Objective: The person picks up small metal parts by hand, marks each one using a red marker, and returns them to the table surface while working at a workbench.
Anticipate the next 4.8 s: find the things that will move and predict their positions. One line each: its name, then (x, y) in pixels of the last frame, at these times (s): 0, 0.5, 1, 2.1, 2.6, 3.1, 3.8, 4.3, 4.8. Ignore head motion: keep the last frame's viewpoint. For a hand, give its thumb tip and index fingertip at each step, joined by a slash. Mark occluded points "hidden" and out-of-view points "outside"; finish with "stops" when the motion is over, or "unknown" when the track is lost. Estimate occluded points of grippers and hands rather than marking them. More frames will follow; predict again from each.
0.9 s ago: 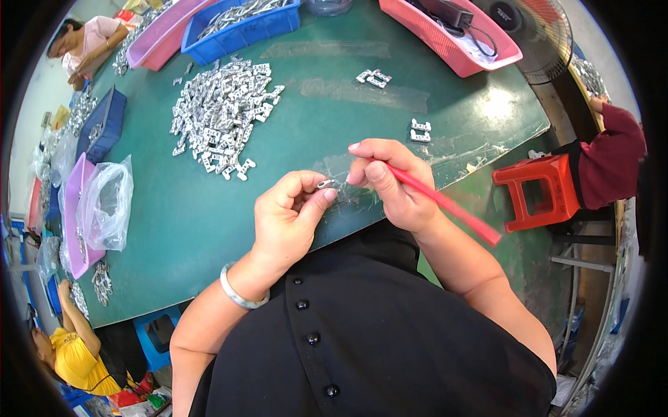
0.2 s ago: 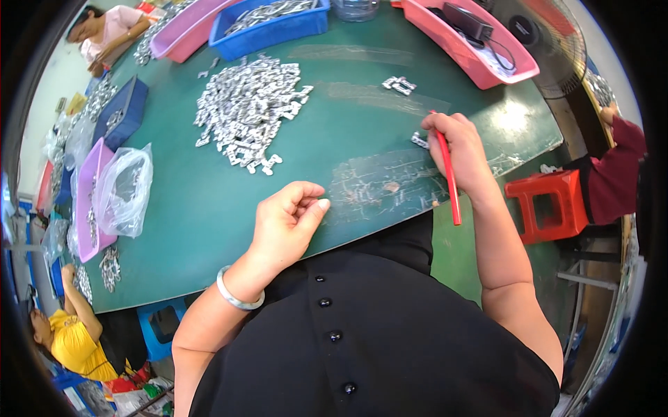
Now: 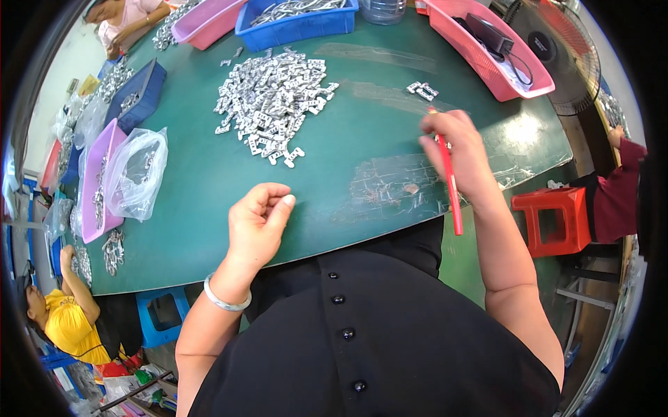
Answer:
red marker: (449, 173) (325, 182) (340, 222) (357, 209) (356, 209) (354, 213) (348, 222) stops
left hand: (292, 199)/(290, 194) (270, 210)/(271, 204) (263, 197)/(270, 185) (266, 211)/(277, 194) (259, 212)/(273, 194) (263, 213)/(273, 198) (277, 216)/(281, 208) (276, 214)/(281, 213) (274, 213)/(278, 213)
right hand: (427, 142)/(427, 128) (308, 155)/(297, 143) (284, 200)/(287, 177) (291, 203)/(295, 179) (290, 203)/(295, 180) (290, 206)/(292, 181) (292, 210)/(292, 183) stops

